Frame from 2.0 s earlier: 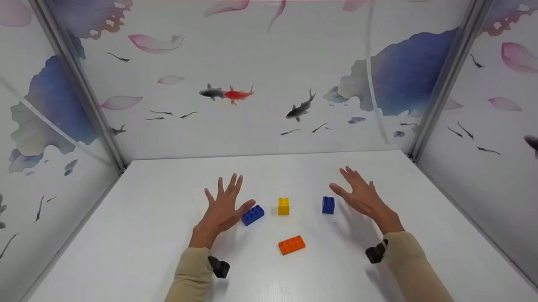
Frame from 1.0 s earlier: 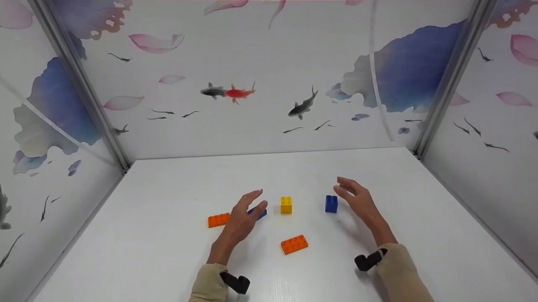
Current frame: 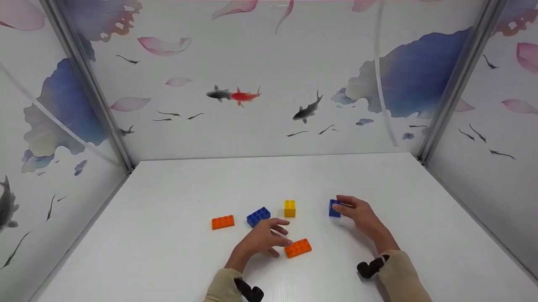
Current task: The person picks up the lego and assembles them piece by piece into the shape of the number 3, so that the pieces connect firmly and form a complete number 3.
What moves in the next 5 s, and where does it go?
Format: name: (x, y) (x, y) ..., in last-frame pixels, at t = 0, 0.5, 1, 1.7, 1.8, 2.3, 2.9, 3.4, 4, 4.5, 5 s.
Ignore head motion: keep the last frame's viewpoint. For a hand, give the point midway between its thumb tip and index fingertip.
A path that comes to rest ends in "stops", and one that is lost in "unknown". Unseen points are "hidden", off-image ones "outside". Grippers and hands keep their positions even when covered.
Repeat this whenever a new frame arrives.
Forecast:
small blue square brick: (335, 208) (335, 208) (334, 208) (329, 198) (326, 198) (317, 199) (311, 217) (307, 228) (305, 238) stops
left hand: (295, 233) (297, 243) stops
right hand: (338, 201) (338, 204) (337, 204) (332, 194) (328, 195) (320, 197) (314, 215) (310, 227) (309, 236) stops

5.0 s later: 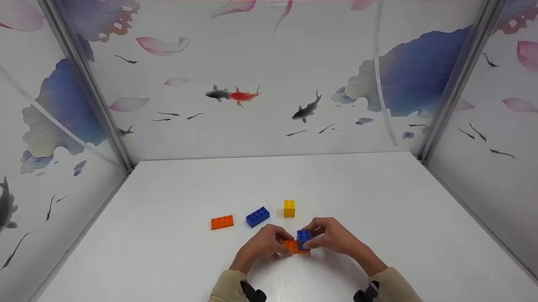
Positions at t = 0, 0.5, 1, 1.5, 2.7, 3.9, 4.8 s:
long blue brick: (257, 217) (257, 217) (257, 217) (257, 217) (257, 217) (258, 216) (264, 206)
left hand: (297, 247) (297, 247) (296, 246) (296, 246) (251, 210) (258, 216) (264, 206)

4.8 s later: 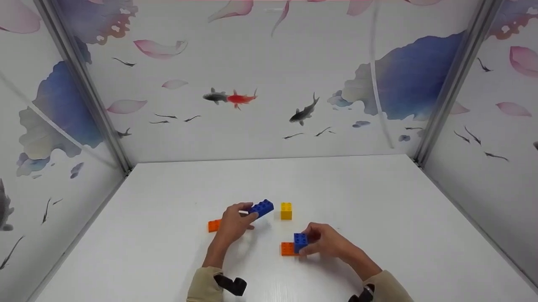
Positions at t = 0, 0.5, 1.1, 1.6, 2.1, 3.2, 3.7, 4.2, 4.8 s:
long blue brick: (261, 209) (280, 215) (292, 227) (293, 234) stops
left hand: (260, 209) (279, 215) (290, 225) (292, 232) stops

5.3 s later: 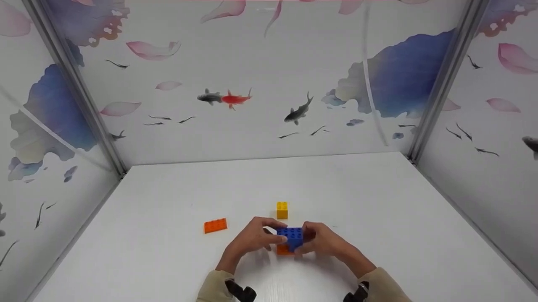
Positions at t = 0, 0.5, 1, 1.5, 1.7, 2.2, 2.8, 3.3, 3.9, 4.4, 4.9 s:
flat orange plate: (215, 226) (215, 226) (215, 226) (215, 226) (215, 226) (215, 225) (215, 225) (224, 218) (247, 206) (248, 202) (241, 209)
left hand: (291, 232) (254, 210) (225, 209) (212, 219) (213, 223) (215, 227) (216, 227) (224, 220) (246, 207) (248, 203) (241, 210)

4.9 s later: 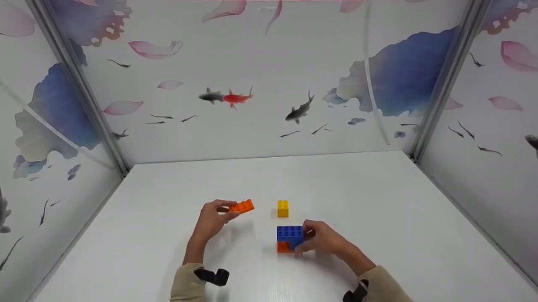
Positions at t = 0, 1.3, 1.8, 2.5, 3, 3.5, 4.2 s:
flat orange plate: (241, 207) (238, 225) stops
yellow square brick: (282, 209) (282, 209) (282, 209) (283, 205) (287, 206) (296, 223) (296, 224)
left hand: (242, 208) (258, 214) (283, 202) (288, 203) (292, 203) (301, 219) (301, 220)

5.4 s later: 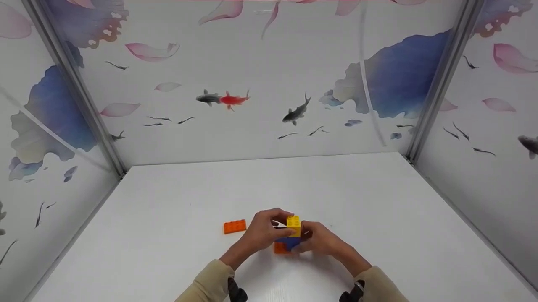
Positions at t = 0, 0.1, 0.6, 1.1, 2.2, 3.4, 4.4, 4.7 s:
flat orange plate: (235, 226) (235, 226) (235, 226) (235, 226) (235, 226) (239, 223) (262, 206) (272, 207)
left hand: (300, 223) (300, 223) (299, 224) (299, 225) (251, 221) (244, 223) (267, 206) (276, 208)

